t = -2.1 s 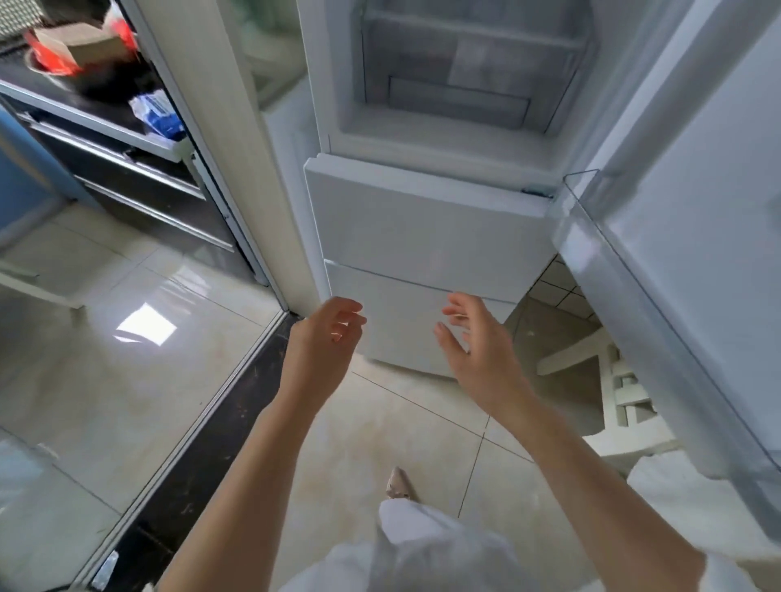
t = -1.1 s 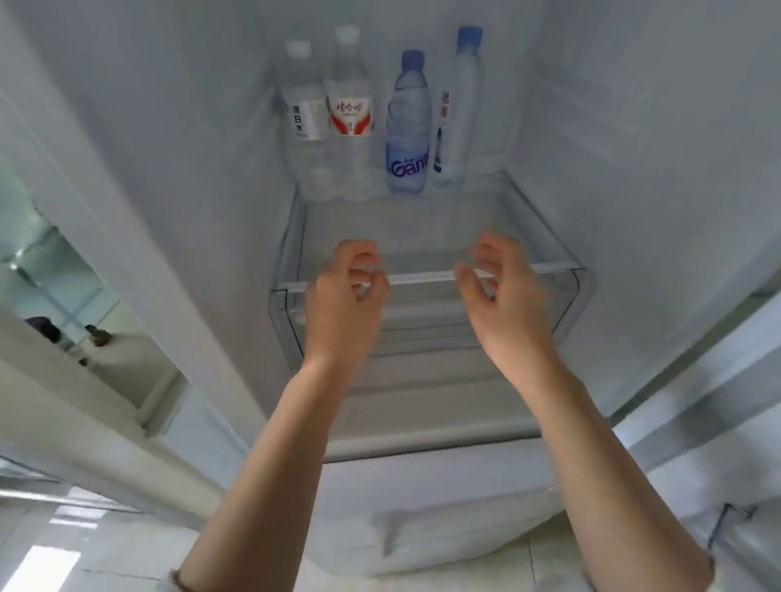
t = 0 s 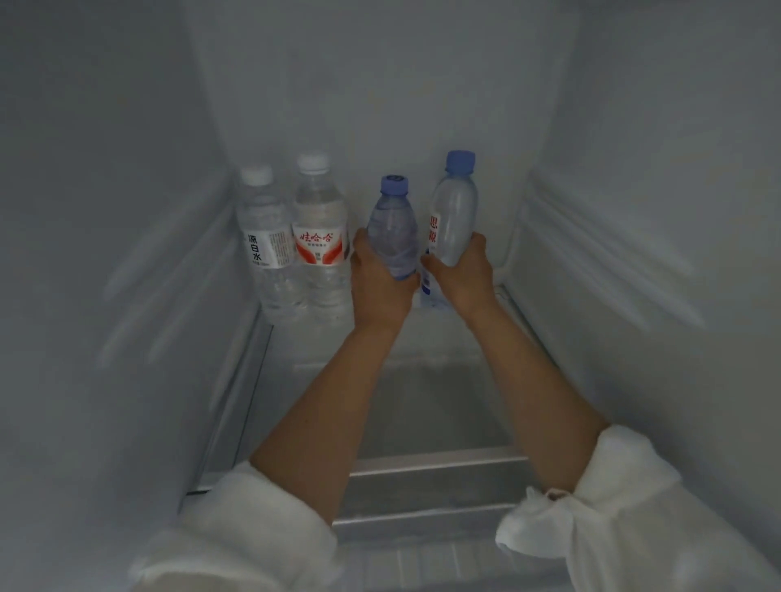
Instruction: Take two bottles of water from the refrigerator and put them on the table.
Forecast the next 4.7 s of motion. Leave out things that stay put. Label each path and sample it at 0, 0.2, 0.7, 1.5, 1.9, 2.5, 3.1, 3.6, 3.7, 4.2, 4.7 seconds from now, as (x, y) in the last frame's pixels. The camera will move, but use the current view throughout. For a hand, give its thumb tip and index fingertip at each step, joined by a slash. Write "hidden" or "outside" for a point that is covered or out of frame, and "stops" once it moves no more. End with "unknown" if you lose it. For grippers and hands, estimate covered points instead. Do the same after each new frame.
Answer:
purple-tinted Ganten water bottle: (393, 244) (395, 246) (388, 284) outside hidden hidden hidden hidden hidden hidden outside
clear water bottle with plain blue cap: (449, 229) (450, 232) (509, 257) outside hidden hidden hidden hidden hidden hidden outside
left hand: (409, 265)/(383, 256) (419, 275)/(380, 250) (431, 312)/(376, 273) outside unknown
right hand: (424, 255)/(457, 239) (424, 257)/(458, 244) (456, 290)/(510, 266) unknown

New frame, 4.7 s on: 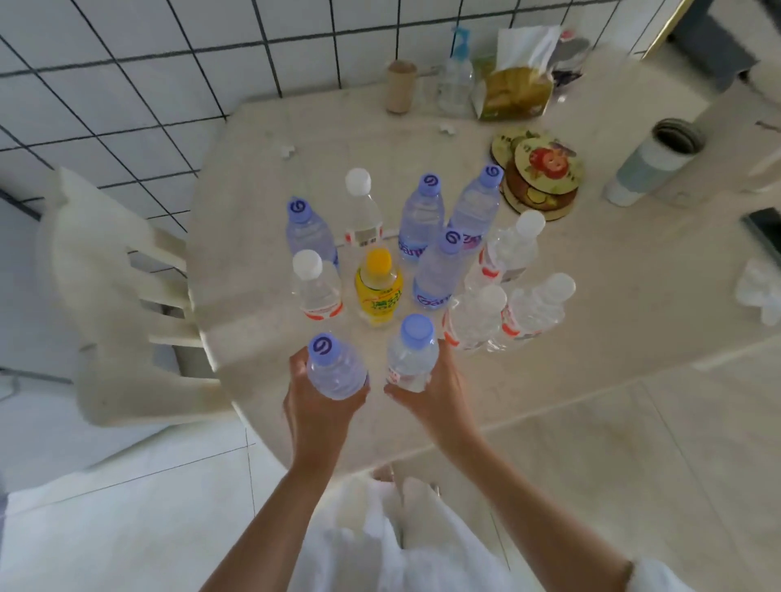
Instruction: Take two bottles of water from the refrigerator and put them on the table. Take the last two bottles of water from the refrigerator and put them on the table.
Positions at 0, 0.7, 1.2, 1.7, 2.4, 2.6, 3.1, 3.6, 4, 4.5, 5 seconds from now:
clear water bottle with plain blue cap: (412, 355) (400, 331) (396, 334) (393, 347) stops
left hand: (371, 387)/(325, 359) (365, 368)/(326, 335) (366, 371)/(327, 334) (355, 429)/(333, 401) outside outside outside outside outside outside outside
right hand: (386, 390)/(415, 348) (380, 359)/(389, 317) (374, 365)/(396, 327) (415, 411)/(423, 379) outside outside outside outside outside outside outside

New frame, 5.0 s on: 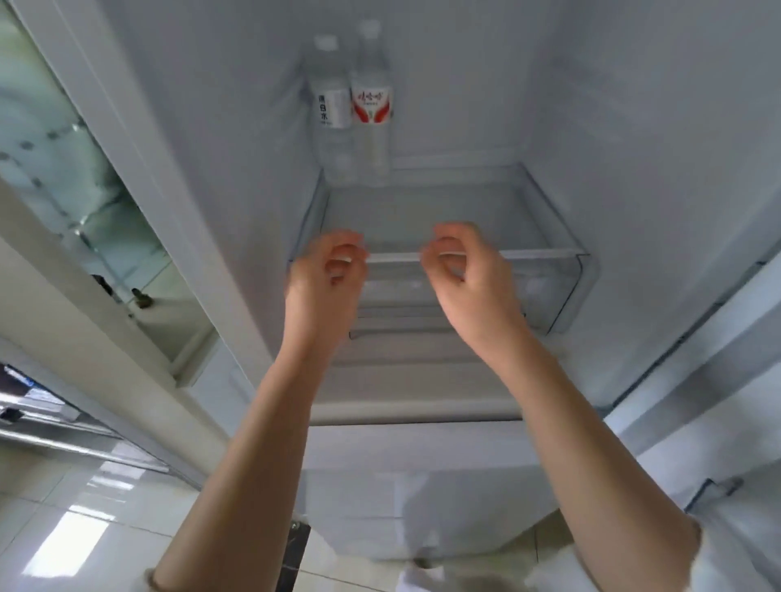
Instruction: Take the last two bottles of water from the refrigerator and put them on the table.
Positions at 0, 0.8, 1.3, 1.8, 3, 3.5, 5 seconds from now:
white-capped water bottle with black-and-white label: (332, 110) (333, 104) (342, 112) (358, 126) hidden hidden hidden
white-capped water bottle with red label: (372, 104) (374, 96) (390, 99) (439, 141) hidden hidden hidden
left hand: (355, 259)/(363, 241) (355, 143)/(318, 124) (367, 145)/(332, 125) (387, 164)/(353, 137) outside unknown
right hand: (425, 250)/(434, 232) (361, 123)/(393, 104) (368, 131)/(398, 110) (408, 176)/(446, 144) unknown

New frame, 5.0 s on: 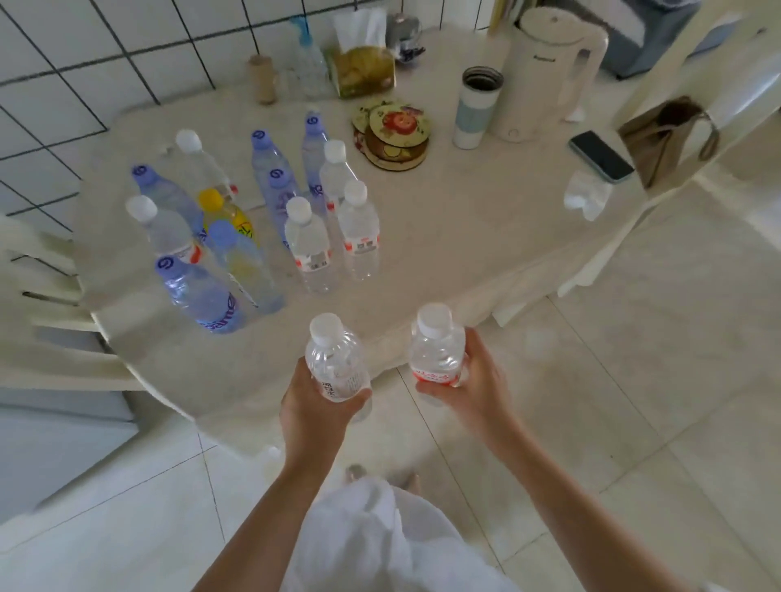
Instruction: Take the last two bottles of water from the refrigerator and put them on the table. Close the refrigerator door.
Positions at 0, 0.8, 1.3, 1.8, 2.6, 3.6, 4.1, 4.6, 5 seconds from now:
white-capped water bottle with black-and-white label: (338, 366) (325, 298) (327, 299) (326, 298) (326, 298) (326, 298) (326, 298) (326, 298) hidden
white-capped water bottle with red label: (437, 354) (379, 269) (381, 278) (378, 277) (378, 277) (378, 277) hidden hidden hidden
left hand: (373, 393)/(329, 353) (353, 311)/(315, 291) (354, 312)/(316, 295) (342, 326)/(313, 309) (343, 453)/(344, 437) outside outside outside outside
right hand: (414, 387)/(441, 341) (369, 296)/(375, 250) (370, 305)/(376, 259) (391, 295)/(394, 270) (382, 371)/(371, 353) outside outside unknown

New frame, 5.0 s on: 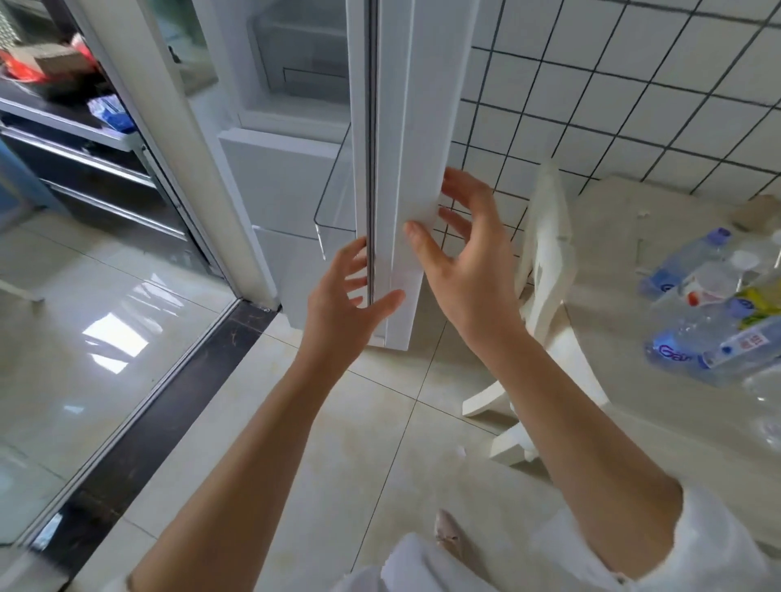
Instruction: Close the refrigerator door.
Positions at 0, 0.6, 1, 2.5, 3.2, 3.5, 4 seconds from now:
white refrigerator door: (409, 140) (304, 92) (264, 55) outside outside outside (281, 4)
left hand: (404, 290)/(370, 236) (213, 199)/(241, 201) (150, 151)/(191, 171) (162, 55)/(184, 49) (181, 42)/(203, 46) (186, 49)/(202, 49) (212, 109)/(196, 79)
right hand: (410, 220)/(447, 174) (217, 177)/(298, 132) (144, 138)/(234, 104) (216, 72)/(192, 35) (259, 79)/(209, 34) (248, 72)/(207, 31) (243, 105)/(250, 78)

